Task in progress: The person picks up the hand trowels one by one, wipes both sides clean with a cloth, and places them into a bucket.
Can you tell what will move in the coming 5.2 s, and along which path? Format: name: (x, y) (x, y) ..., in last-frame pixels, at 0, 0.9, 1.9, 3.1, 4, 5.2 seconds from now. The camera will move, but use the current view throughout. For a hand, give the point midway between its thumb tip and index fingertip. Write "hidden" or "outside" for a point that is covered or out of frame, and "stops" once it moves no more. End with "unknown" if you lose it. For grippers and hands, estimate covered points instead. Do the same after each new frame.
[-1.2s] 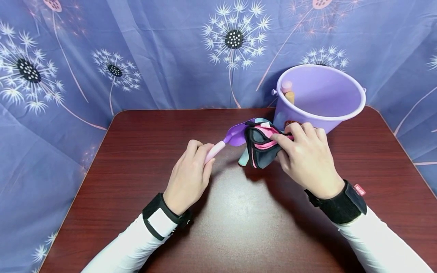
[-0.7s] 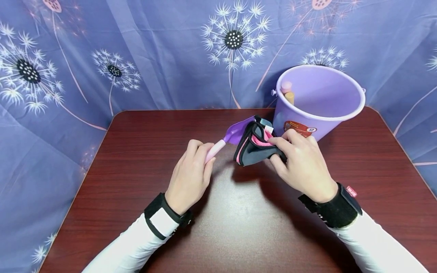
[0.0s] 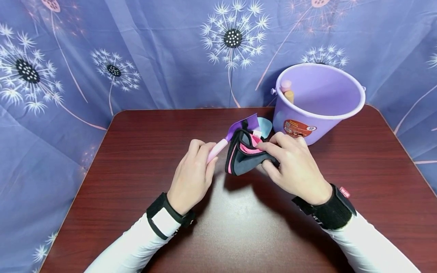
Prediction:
gray and pink cloth: (249, 152) (254, 153) (267, 135) (243, 152) (252, 148) (266, 127)
right hand: (262, 154) (264, 148) (284, 130) (263, 148) (274, 140) (286, 131)

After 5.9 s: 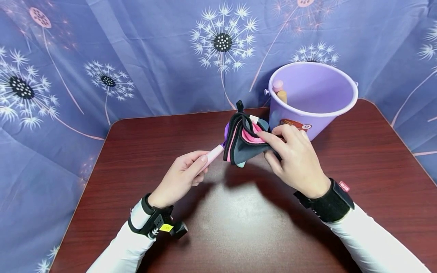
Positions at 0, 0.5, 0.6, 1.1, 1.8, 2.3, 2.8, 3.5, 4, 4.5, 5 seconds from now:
gray and pink cloth: (247, 140) (243, 147) (242, 148) (248, 147) (259, 135) (261, 129) (252, 136) (245, 146) (244, 148) (254, 141) (259, 136)
right hand: (267, 140) (261, 143) (260, 144) (266, 139) (278, 130) (280, 130) (271, 137) (263, 144) (260, 144) (270, 137) (275, 133)

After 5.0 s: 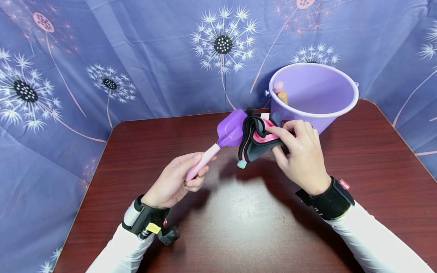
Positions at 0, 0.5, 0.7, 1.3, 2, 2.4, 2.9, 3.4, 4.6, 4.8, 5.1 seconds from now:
purple trowel with pink handle: (221, 143) (224, 146) (225, 147) (226, 149) (225, 152) (227, 150) (228, 151) (229, 150) (223, 146) stops
gray and pink cloth: (259, 137) (258, 138) (253, 142) (246, 152) (247, 151) (255, 146) (262, 137) (260, 136) (250, 148) (251, 148) (255, 144)
left hand: (210, 159) (213, 161) (215, 162) (217, 163) (218, 164) (216, 164) (218, 164) (220, 163) (212, 161) stops
right hand: (275, 134) (275, 137) (268, 140) (261, 147) (261, 146) (271, 138) (276, 131) (276, 134) (264, 144) (263, 144) (267, 141)

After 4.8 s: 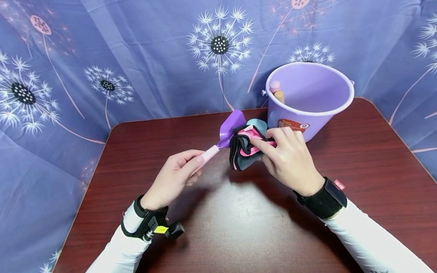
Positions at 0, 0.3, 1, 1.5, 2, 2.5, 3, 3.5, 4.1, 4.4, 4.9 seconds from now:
purple trowel with pink handle: (220, 145) (219, 147) (212, 132) (227, 100) (253, 77) (283, 73) (297, 84) (297, 98) (290, 98) (287, 99) (281, 99)
left hand: (209, 160) (208, 161) (201, 145) (215, 112) (239, 88) (275, 79) (295, 88) (297, 92) (297, 96) (298, 94) (278, 77)
right hand: (260, 143) (263, 140) (267, 139) (264, 143) (268, 143) (267, 147) (265, 151) (264, 152) (263, 151) (265, 152) (266, 149)

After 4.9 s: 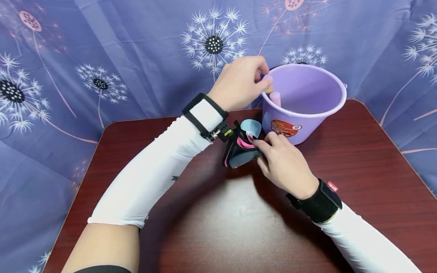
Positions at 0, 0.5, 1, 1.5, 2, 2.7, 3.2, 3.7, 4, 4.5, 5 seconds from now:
gray and pink cloth: (242, 149) (244, 144) (246, 141) (248, 141) (248, 141) (246, 142) (242, 144) (238, 146) (238, 148) (242, 149) (247, 141)
light blue trowel: (248, 136) (248, 136) (248, 136) hidden hidden (212, 132) (190, 132) (171, 141) (172, 147) (184, 150) (189, 146)
left hand: (272, 78) (227, 94) (229, 136) (239, 154) (234, 153) (218, 141) (203, 141) (197, 148) (200, 153) (205, 158) (206, 157)
right hand: (260, 149) (263, 144) (267, 142) (269, 140) (269, 141) (267, 141) (262, 141) (257, 140) (255, 141) (256, 139) (264, 133)

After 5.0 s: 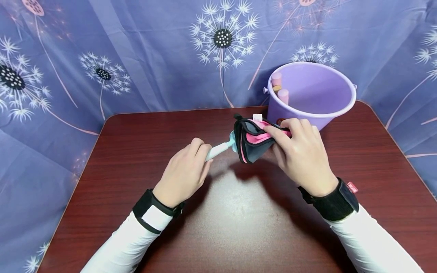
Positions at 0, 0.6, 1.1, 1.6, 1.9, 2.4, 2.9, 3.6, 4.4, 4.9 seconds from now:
gray and pink cloth: (255, 140) (262, 131) (263, 125) (250, 138) (247, 143) (248, 150) (254, 142) (260, 130) (246, 138) (243, 147)
light blue trowel: (230, 143) (229, 140) (228, 137) (228, 140) (227, 143) (226, 147) (231, 142) (228, 137) (225, 135) (224, 135)
right hand: (273, 132) (283, 128) (284, 129) (270, 138) (266, 139) (263, 144) (272, 134) (281, 129) (265, 140) (257, 145)

